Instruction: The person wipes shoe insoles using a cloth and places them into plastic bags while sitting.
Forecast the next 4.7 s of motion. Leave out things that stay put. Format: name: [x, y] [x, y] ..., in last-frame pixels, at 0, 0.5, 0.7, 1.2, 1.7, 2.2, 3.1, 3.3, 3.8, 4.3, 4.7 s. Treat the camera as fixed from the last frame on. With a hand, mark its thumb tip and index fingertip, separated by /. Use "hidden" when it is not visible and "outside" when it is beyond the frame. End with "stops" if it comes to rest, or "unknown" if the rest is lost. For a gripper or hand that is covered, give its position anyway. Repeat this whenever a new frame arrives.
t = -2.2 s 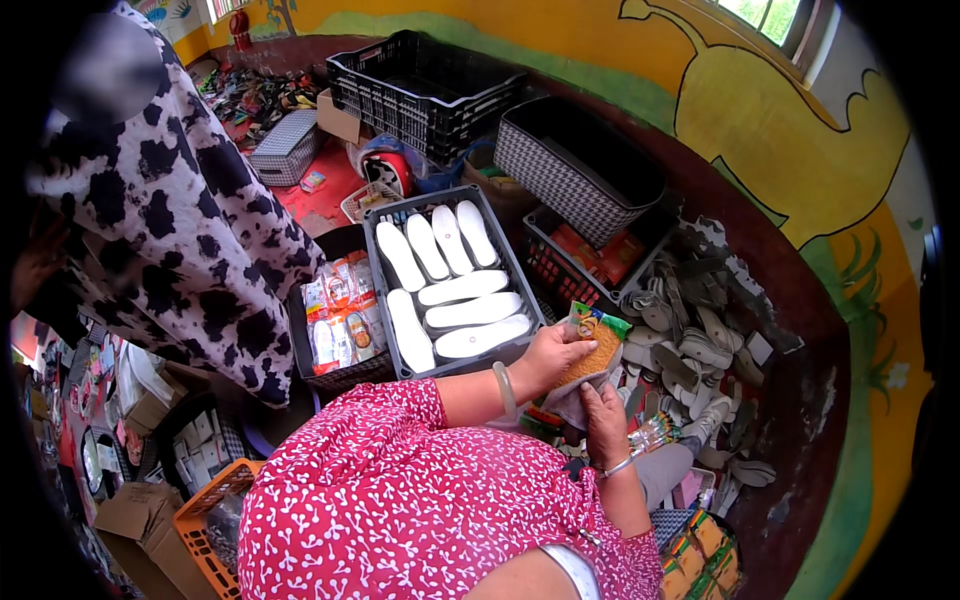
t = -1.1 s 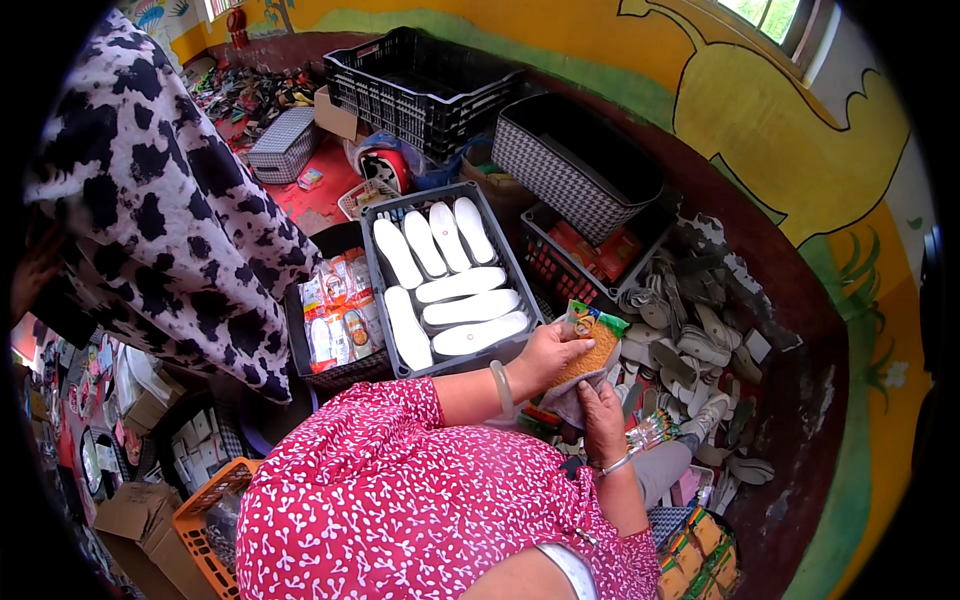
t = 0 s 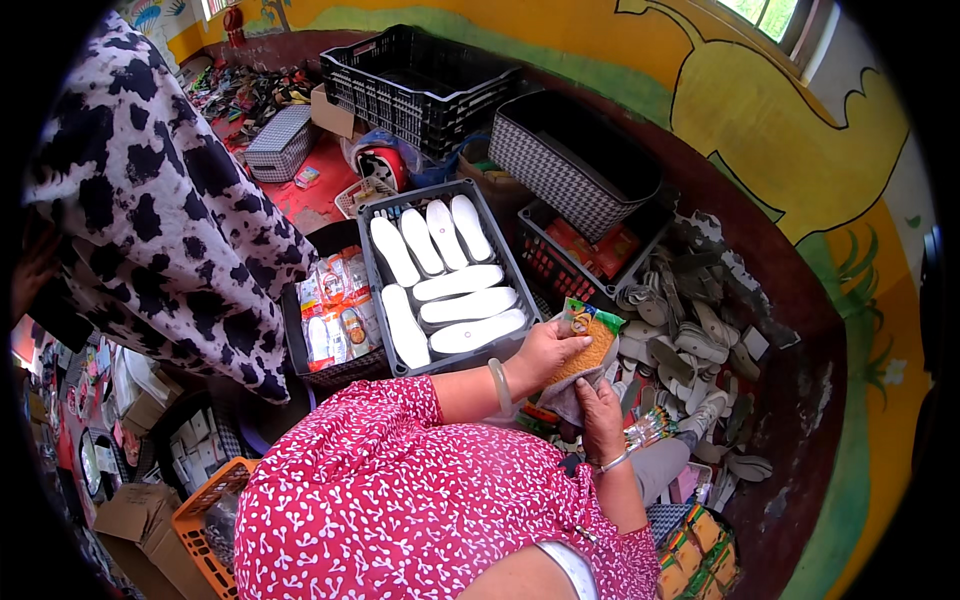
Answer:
packaged orange insoles: [576, 355] [576, 355] [576, 355] [576, 355] [574, 356] [575, 357] [566, 364] [565, 364] [563, 371] [560, 377] [560, 379]
left hand: [589, 336]/[596, 339] [590, 336]/[595, 340] [589, 337]/[595, 340] [588, 336]/[594, 339] [589, 337]/[594, 341] [588, 338]/[595, 339] [580, 340]/[587, 341] [578, 340]/[586, 340] [575, 347]/[584, 348] [572, 352]/[581, 351] [572, 355]/[581, 356]
right hand: [583, 378]/[574, 371] [582, 378]/[574, 373] [582, 378]/[574, 373] [582, 378]/[573, 372] [581, 378]/[573, 371] [581, 378]/[572, 372] [576, 379]/[566, 374] [575, 379]/[566, 376] [572, 386]/[563, 383] [569, 391]/[560, 389] [569, 394]/[560, 392]

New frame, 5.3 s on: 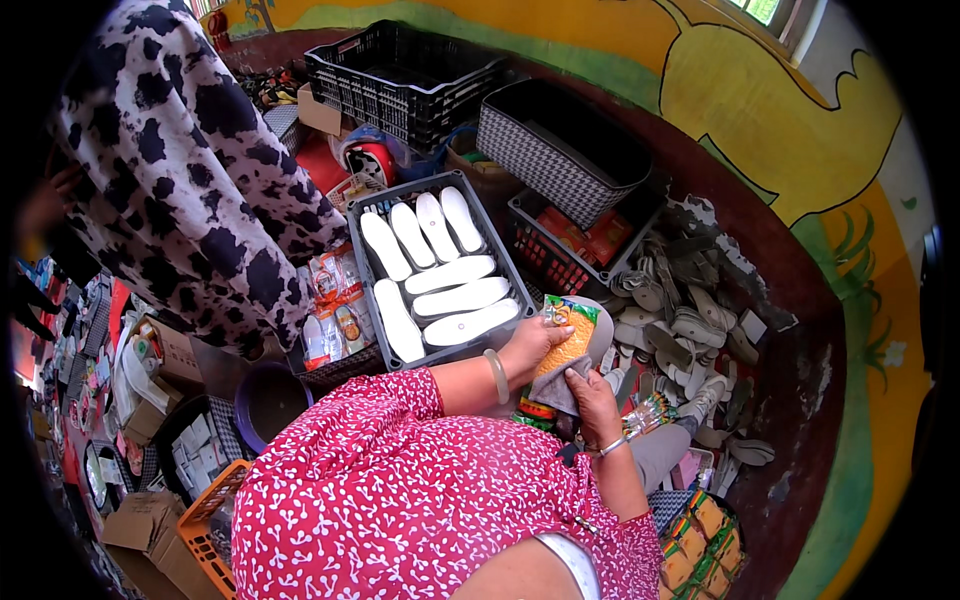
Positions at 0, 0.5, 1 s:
packaged orange insoles: [559, 355] [555, 334] [552, 337]
left hand: [571, 328]/[579, 328] [566, 306]/[572, 305] [561, 304]/[567, 305]

